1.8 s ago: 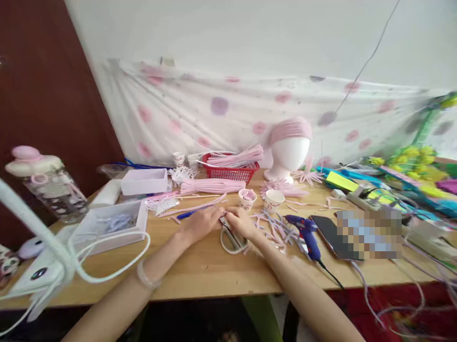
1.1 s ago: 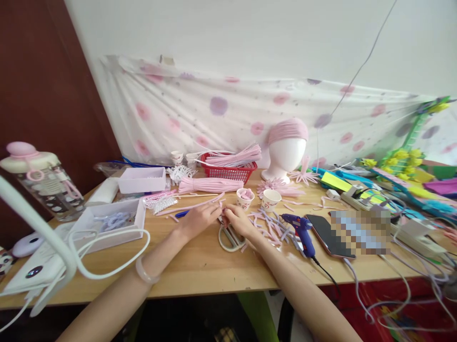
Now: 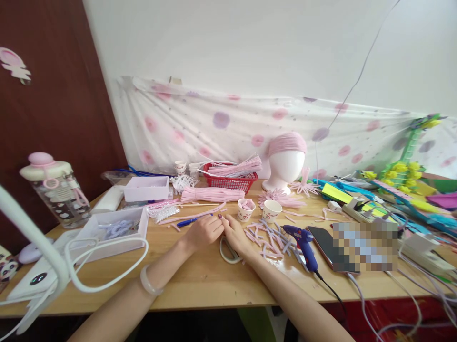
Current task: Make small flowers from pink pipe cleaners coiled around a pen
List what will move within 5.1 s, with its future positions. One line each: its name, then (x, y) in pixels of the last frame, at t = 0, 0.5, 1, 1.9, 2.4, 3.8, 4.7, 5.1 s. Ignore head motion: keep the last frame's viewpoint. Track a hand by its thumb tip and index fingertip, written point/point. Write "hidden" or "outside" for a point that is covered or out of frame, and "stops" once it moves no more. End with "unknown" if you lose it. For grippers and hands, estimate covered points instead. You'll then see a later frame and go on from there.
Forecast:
left hand: (223, 226)/(220, 231) (222, 226)/(220, 231) (227, 225)/(226, 227) (217, 213)/(216, 218) (215, 212)/(216, 217) (218, 220)/(221, 217) (223, 224)/(223, 228) (223, 223)/(224, 229)
right hand: (218, 216)/(224, 226) (223, 214)/(225, 229) (224, 214)/(226, 225) (222, 216)/(217, 219) (219, 221)/(215, 218) (221, 218)/(217, 212) (222, 214)/(223, 222) (227, 211)/(228, 223)

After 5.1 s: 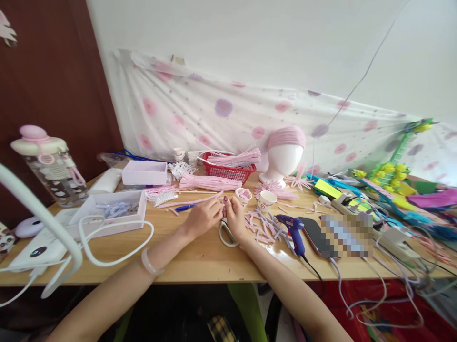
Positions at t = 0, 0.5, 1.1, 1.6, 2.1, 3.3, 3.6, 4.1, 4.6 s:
left hand: (221, 209)/(222, 215) (220, 207)/(218, 214) (219, 200)/(218, 206) (219, 201)/(216, 209) (217, 198)/(220, 201) (222, 211)/(219, 213) (221, 212)/(221, 215) (221, 215)/(221, 215) (219, 207)/(219, 218)
right hand: (226, 197)/(226, 209) (222, 199)/(222, 207) (223, 202)/(219, 203) (217, 208)/(218, 205) (219, 207)/(219, 203) (218, 206)/(219, 207) (220, 202)/(221, 207) (222, 201)/(224, 207) (224, 202)/(224, 208)

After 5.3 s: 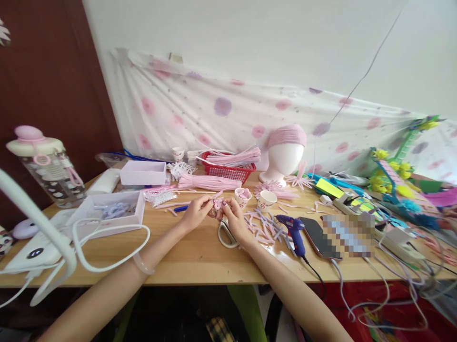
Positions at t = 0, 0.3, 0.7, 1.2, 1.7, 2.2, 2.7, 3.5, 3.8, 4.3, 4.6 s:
right hand: (223, 202)/(222, 208) (221, 203)/(222, 208) (223, 200)/(224, 205) (217, 209)/(216, 205) (216, 208)/(219, 210) (224, 209)/(224, 212) (218, 209)/(222, 215) (220, 207)/(223, 214) (221, 205)/(224, 211) (222, 200)/(222, 209) (219, 203)/(217, 210)

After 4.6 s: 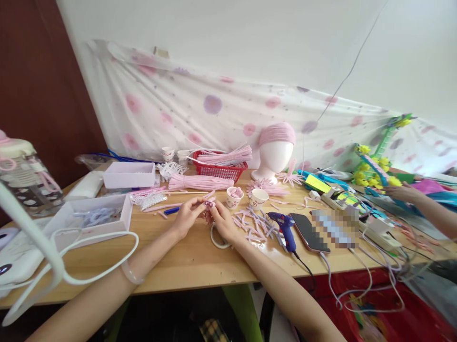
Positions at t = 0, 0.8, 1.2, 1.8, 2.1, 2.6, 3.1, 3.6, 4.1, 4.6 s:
left hand: (210, 204)/(209, 203) (211, 207)/(210, 206) (210, 206)/(209, 207) (212, 206)/(213, 204) (212, 209)/(216, 205) (211, 210)/(216, 207) (215, 214)/(222, 212) (214, 215)/(217, 211) (204, 208)/(216, 203) (206, 201)/(210, 201)
right hand: (210, 203)/(208, 210) (222, 196)/(213, 209) (213, 201)/(216, 214) (218, 198)/(215, 211) (216, 200)/(214, 213) (215, 199)/(217, 216) (218, 198)/(215, 213) (222, 196)/(216, 205) (215, 201)/(212, 202) (210, 208)/(211, 203)

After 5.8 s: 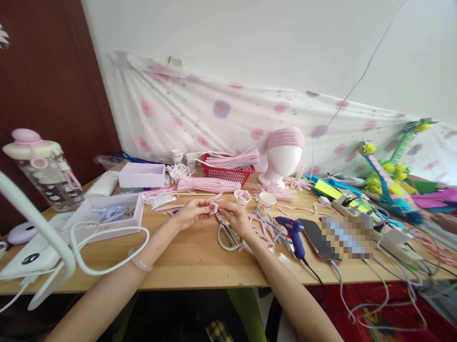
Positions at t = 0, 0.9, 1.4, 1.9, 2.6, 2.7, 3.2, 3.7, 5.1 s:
right hand: (218, 209)/(213, 208) (220, 206)/(219, 202) (224, 202)/(221, 203) (221, 203)/(223, 212) (219, 206)/(220, 210) (218, 206)/(220, 213) (220, 205)/(223, 214) (221, 205)/(222, 214) (223, 205)/(225, 211)

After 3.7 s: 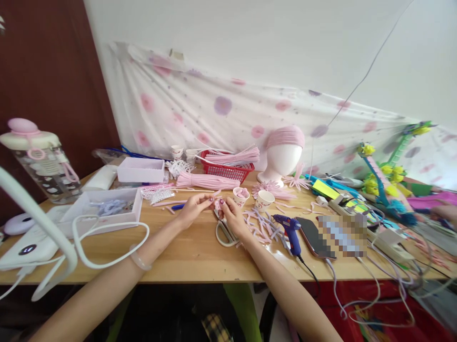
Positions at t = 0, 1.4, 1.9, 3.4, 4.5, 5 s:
left hand: (216, 200)/(218, 202) (218, 202)/(220, 209) (217, 205)/(220, 211) (220, 207)/(217, 214) (221, 210)/(219, 215) (221, 211)/(219, 217)

